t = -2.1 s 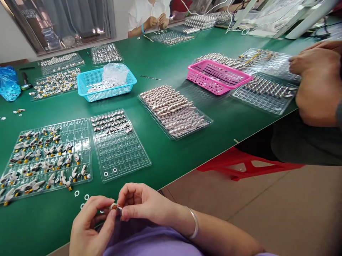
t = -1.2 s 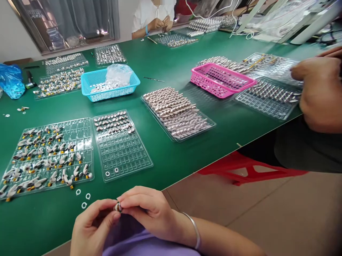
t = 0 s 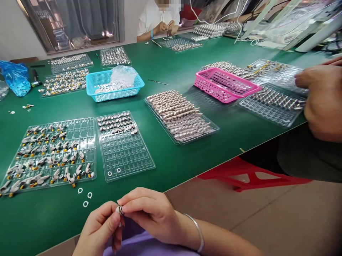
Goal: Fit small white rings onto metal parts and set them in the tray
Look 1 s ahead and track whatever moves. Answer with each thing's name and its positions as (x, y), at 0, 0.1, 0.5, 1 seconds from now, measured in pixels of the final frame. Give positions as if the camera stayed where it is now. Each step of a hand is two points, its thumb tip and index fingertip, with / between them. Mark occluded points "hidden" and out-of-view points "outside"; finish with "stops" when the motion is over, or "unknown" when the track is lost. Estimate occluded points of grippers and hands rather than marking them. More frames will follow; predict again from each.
left hand: (121, 212)/(121, 226) (121, 213)/(121, 228) (123, 213)/(122, 232) (122, 212)/(121, 238)

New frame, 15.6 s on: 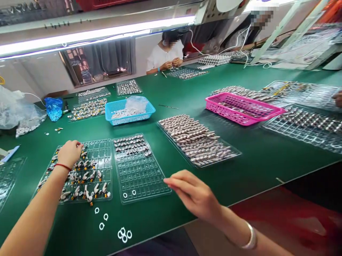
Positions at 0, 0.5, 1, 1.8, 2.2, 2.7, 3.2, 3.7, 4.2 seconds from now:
white earbud part with yellow tab: (80, 146) (99, 169) (135, 214) (140, 222) (142, 218) (138, 217) (137, 218) (135, 219) (159, 184)
small white ring: hidden hidden hidden hidden hidden (131, 218) (131, 218) (130, 219) (108, 206)
left hand: (86, 145)/(84, 142) (114, 171)/(109, 176) (139, 223)/(137, 214) (131, 229)/(135, 226) (132, 227)/(134, 223) (131, 223)/(133, 221) (130, 223)/(131, 223) (130, 224)/(133, 229) (121, 172)/(123, 170)
right hand: (174, 182)/(165, 180) (144, 198)/(137, 198) (137, 215)/(132, 210) (142, 222)/(142, 226) (139, 221)/(143, 223) (133, 215)/(139, 220) (132, 213)/(137, 220) (132, 217)/(137, 222) (154, 183)/(158, 186)

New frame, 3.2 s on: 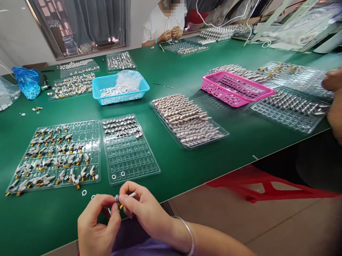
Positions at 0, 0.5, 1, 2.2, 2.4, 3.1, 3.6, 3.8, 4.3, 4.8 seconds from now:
white earbud part with yellow tab: (123, 200) (121, 201) (146, 167) (131, 200) (130, 202) (130, 203) (130, 203) (130, 204) (130, 199) (126, 201)
small white ring: (117, 199) (117, 200) (93, 191) stops
left hand: (116, 205)/(117, 205) (116, 206)/(119, 210) (108, 156)/(110, 154) (127, 209)/(126, 202) (126, 209)/(126, 201) (125, 209)/(128, 201) (125, 210)/(128, 202) (125, 210)/(128, 202) (122, 210)/(128, 202) (119, 207)/(124, 194)
right hand: (118, 197)/(123, 201) (118, 201)/(123, 203) (142, 165)/(145, 168) (129, 203)/(132, 205) (128, 206)/(131, 207) (130, 206)/(131, 207) (130, 206)/(131, 207) (130, 206)/(131, 208) (128, 209)/(125, 207) (121, 203)/(121, 205)

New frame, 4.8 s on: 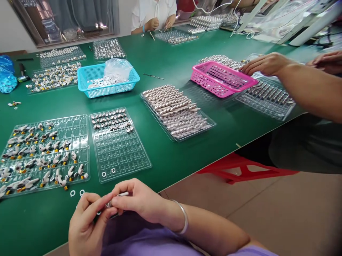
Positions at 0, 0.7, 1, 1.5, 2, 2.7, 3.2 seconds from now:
white earbud part with yellow tab: (115, 200) (112, 207) (112, 200) (113, 202) (111, 203) (115, 212) (115, 210)
left hand: (109, 207)/(114, 193) (106, 201)/(112, 196) (99, 197)/(100, 186) (108, 207)/(106, 205) (109, 206)/(106, 207) (111, 212)/(114, 206) (107, 211)/(114, 205)
right hand: (109, 204)/(111, 205) (116, 219)/(110, 204) (116, 218)/(113, 200) (114, 219)/(114, 199) (111, 229)/(113, 203) (119, 206)/(112, 207) (116, 221)/(117, 211)

